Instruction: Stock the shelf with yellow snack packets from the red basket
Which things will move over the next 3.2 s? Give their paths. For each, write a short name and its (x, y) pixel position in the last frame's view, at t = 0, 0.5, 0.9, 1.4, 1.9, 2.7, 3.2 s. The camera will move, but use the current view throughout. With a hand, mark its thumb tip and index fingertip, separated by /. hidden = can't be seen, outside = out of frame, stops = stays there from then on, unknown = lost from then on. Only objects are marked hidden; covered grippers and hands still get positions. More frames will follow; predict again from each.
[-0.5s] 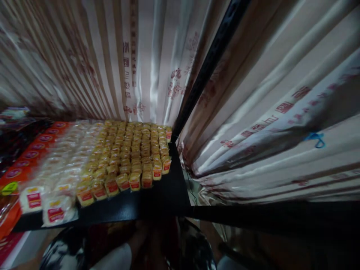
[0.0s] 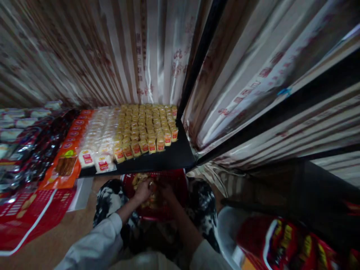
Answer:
yellow snack packet: (152, 184) (154, 188) (161, 179) (178, 125) (181, 112) (177, 114) (177, 115)
left hand: (152, 185)/(154, 180) (152, 191)/(154, 179) (160, 177)/(161, 171) (173, 126)/(176, 116) (172, 115)/(176, 112) (173, 117)/(177, 117) (175, 119)/(180, 117)

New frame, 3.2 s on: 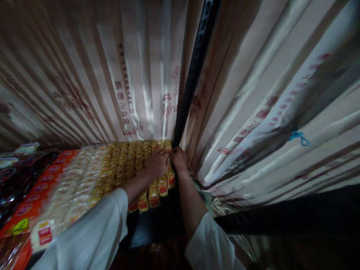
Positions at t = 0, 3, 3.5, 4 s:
left hand: (168, 159)/(173, 156) (131, 256)/(130, 254) outside/(127, 265) outside

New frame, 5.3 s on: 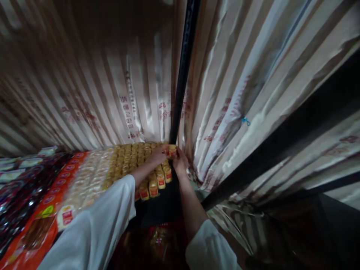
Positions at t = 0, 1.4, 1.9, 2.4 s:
left hand: (165, 152)/(171, 146) (169, 156)/(169, 155) (169, 155)/(168, 157) (173, 158)/(174, 157)
right hand: (175, 153)/(175, 147) (169, 155)/(167, 150) (171, 156)/(169, 154) (173, 158)/(171, 153)

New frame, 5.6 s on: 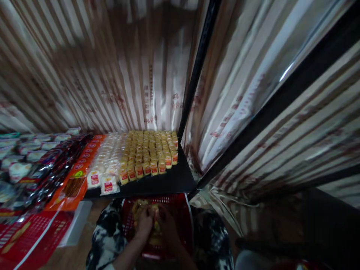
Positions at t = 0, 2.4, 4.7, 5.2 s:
yellow snack packet: (155, 211) (178, 147) hidden hidden
right hand: (157, 211)/(157, 204) (184, 146)/(177, 146) unknown

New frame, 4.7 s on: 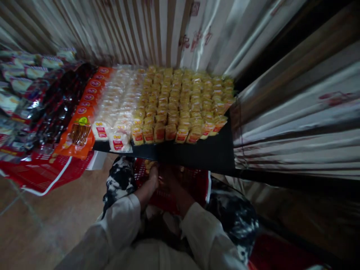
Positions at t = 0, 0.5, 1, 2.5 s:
yellow snack packet: hidden hidden (186, 188) (235, 111)

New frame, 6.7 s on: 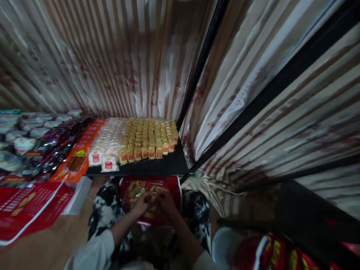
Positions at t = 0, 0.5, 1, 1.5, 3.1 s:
yellow snack packet: (154, 196) (157, 193) (156, 186) (158, 183) (180, 135)
left hand: (153, 203)/(154, 199) (159, 199)/(157, 193) (157, 184)/(155, 183) (157, 190)/(156, 186) (181, 135)/(183, 132)
right hand: (156, 198)/(155, 199) (158, 186)/(160, 190) (159, 191)/(158, 190) (166, 183)/(165, 180) (170, 153)/(171, 148)

